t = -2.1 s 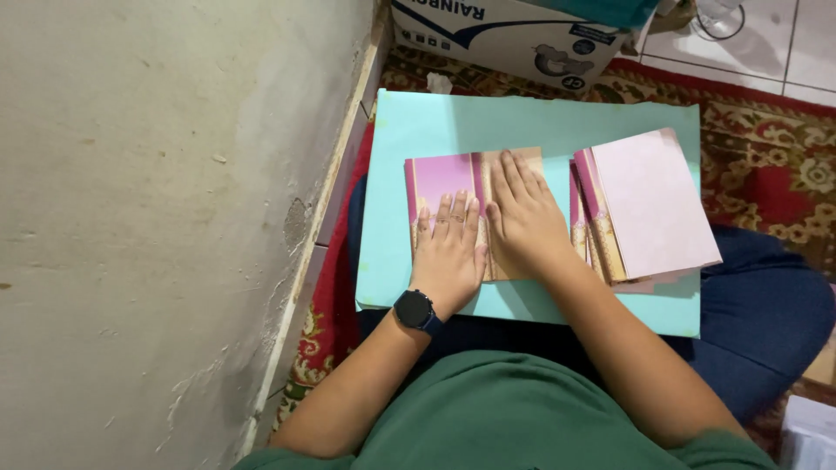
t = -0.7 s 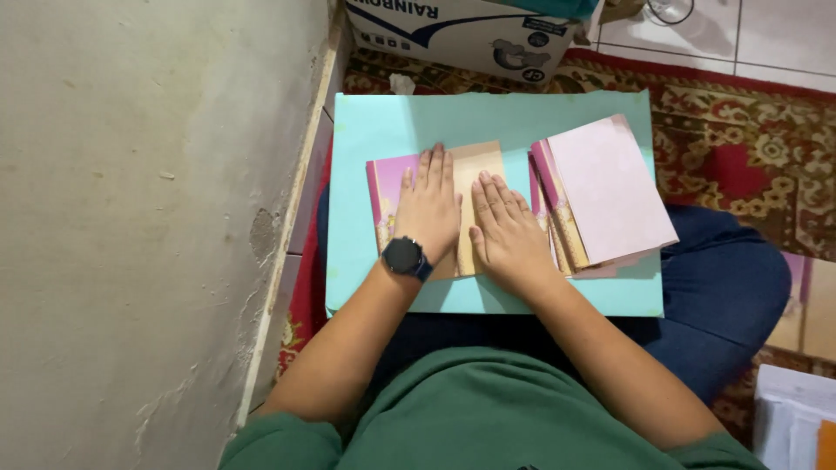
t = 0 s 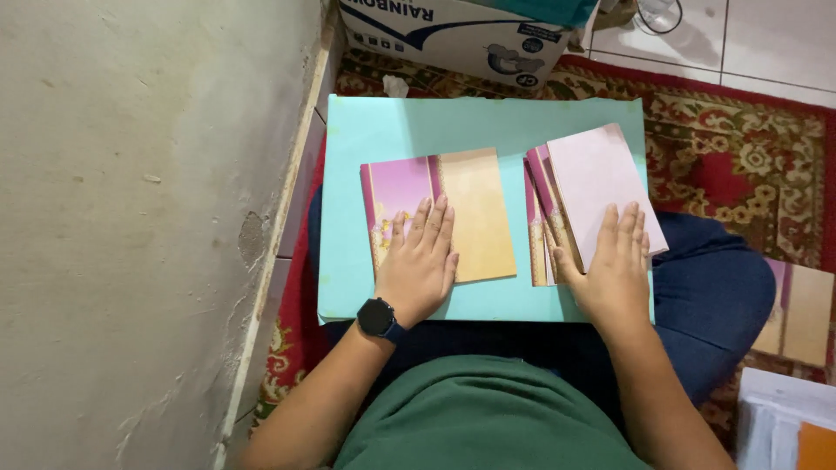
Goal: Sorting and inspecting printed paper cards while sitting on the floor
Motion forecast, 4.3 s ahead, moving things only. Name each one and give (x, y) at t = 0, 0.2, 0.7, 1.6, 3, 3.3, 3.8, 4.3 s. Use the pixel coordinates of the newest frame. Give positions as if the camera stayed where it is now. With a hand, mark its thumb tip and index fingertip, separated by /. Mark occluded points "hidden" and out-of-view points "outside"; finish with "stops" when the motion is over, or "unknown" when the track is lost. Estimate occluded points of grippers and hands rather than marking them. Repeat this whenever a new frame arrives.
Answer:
pink and gold folded card: (598, 196) (594, 196) (644, 138) (447, 210) (446, 214) (438, 215) stops
left hand: (456, 253)/(453, 208) (455, 253)/(451, 207) (389, 233)/(379, 191) (423, 258)/(382, 204) (421, 256)/(383, 202) stops
right hand: (555, 253)/(613, 207) (565, 244)/(612, 206) (714, 221)/(710, 201) (522, 239)/(514, 223) (506, 247)/(528, 201) (448, 246)/(429, 218) (450, 225)/(425, 183) (463, 211)/(463, 168)

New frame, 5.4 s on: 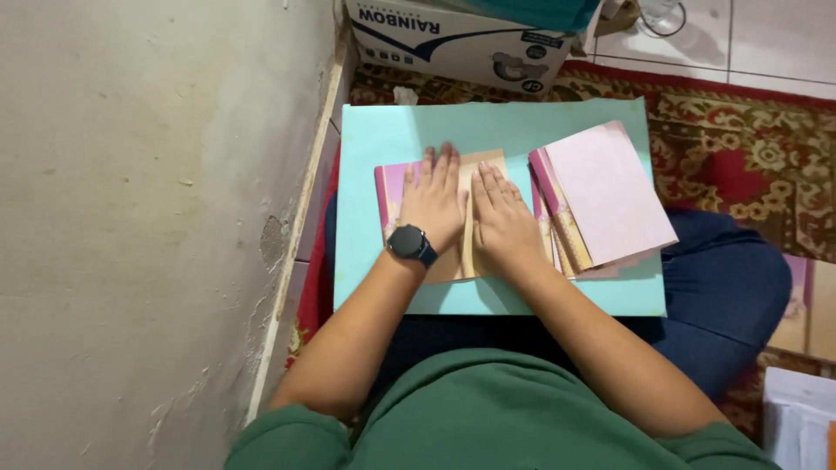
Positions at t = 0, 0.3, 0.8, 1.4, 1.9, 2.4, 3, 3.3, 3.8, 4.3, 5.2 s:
pink and gold folded card: (605, 195) (605, 195) (605, 195) (605, 195) (605, 195) (605, 195) (596, 198) (589, 186) (489, 195) (454, 218) (449, 218)
left hand: (465, 191)/(455, 154) (453, 227)/(444, 187) (447, 235)/(440, 195) (455, 221)/(448, 184) (463, 216)/(451, 177) (460, 255)/(455, 209) (459, 255)/(459, 212) (457, 252)/(451, 210) (375, 231)/(372, 197) (413, 244)/(387, 205) (426, 251)/(393, 206)
right hand: (478, 220)/(474, 174) (475, 213)/(474, 170) (442, 200)/(435, 158) (470, 227)/(480, 184) (470, 227)/(481, 184) (531, 231)/(531, 199) (577, 236)/(603, 199) (658, 207)/(656, 206) (554, 214)/(545, 201) (513, 231)/(507, 211) (499, 235)/(510, 204)

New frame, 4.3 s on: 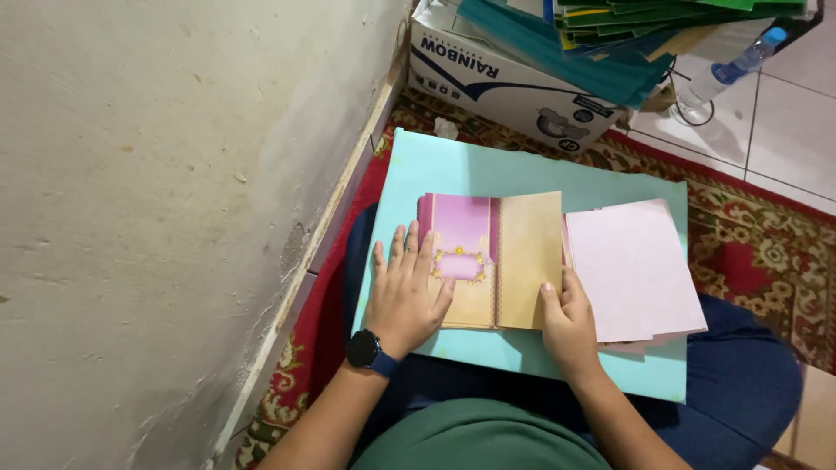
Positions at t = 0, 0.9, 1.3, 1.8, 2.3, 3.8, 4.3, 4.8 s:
pink and gold folded card: (624, 274) (624, 274) (624, 274) (624, 274) (624, 274) (667, 276) (673, 266) (502, 262)
left hand: (452, 281)/(429, 234) (462, 290)/(434, 236) (465, 296)/(434, 238) (460, 290)/(432, 235) (461, 283)/(440, 242) (495, 258)/(494, 216) (488, 268)/(487, 228) (427, 257)/(424, 219)
right hand: (552, 286)/(546, 263) (539, 287)/(553, 258) (477, 268)/(473, 227) (474, 273)/(484, 230) (508, 271)/(521, 229) (577, 306)/(628, 262) (733, 301)/(728, 299) (554, 274)/(566, 239)

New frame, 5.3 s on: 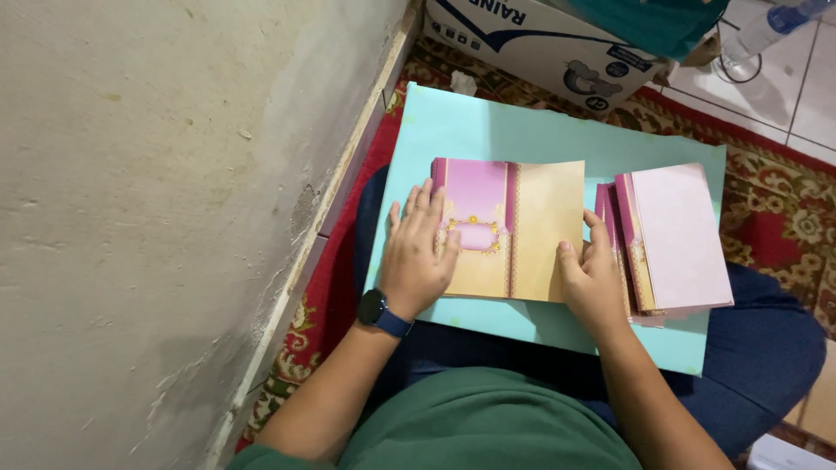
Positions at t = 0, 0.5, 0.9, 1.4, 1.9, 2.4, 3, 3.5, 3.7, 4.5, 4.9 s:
left hand: (456, 232)/(443, 186) (469, 242)/(452, 197) (471, 244)/(454, 198) (473, 244)/(455, 195) (473, 243)/(453, 194) (478, 245)/(474, 210) (514, 247)/(513, 202) (516, 189)/(520, 144) (496, 238)/(499, 195) (496, 245)/(494, 206) (519, 188)/(516, 149)
right hand: (570, 245)/(583, 212) (570, 245)/(583, 211) (569, 244)/(582, 210) (507, 258)/(501, 220) (505, 221)/(498, 182) (522, 239)/(529, 195) (528, 244)/(530, 193) (524, 245)/(534, 197) (519, 246)/(535, 198) (525, 239)/(543, 195) (526, 243)/(542, 198)

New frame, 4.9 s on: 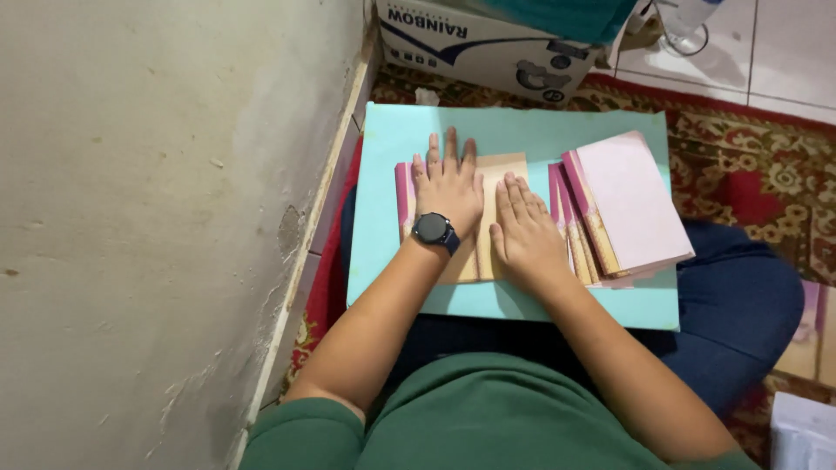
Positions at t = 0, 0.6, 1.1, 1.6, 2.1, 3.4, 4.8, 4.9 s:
pink and gold folded card: (628, 202) (628, 202) (628, 202) (616, 202) (616, 197) (477, 206) (470, 210) (469, 211)
left hand: (480, 177)/(471, 142) (478, 242)/(471, 204) (480, 198)/(467, 159) (477, 199)/(464, 160) (411, 207)/(422, 188) (421, 211)/(397, 175) (438, 222)/(413, 180) (438, 223)/(414, 179)
right hand: (492, 225)/(499, 182) (491, 224)/(498, 183) (546, 225)/(550, 188) (592, 228)/(636, 191) (597, 220)/(638, 185) (532, 213)/(531, 192) (504, 231)/(509, 196) (491, 249)/(480, 206)

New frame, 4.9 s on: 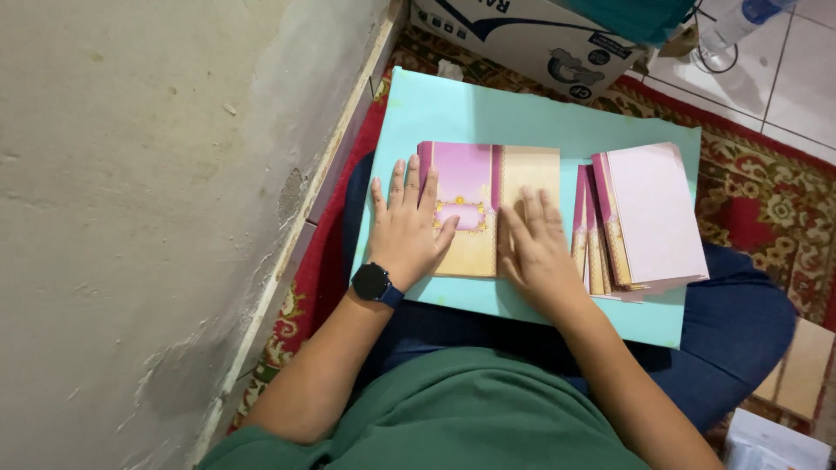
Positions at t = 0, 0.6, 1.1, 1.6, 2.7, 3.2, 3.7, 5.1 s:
left hand: (455, 219)/(434, 167) (476, 229)/(457, 187) (488, 239)/(478, 192) (481, 239)/(478, 193) (476, 235)/(477, 191) (476, 237)/(479, 192) (477, 234)/(478, 192) (501, 191)/(497, 150)
right hand: (505, 253)/(502, 207) (493, 248)/(497, 200) (491, 232)/(495, 186) (485, 222)/(487, 174) (481, 208)/(492, 160) (482, 197)/(493, 148) (487, 216)/(500, 169) (515, 232)/(517, 176)

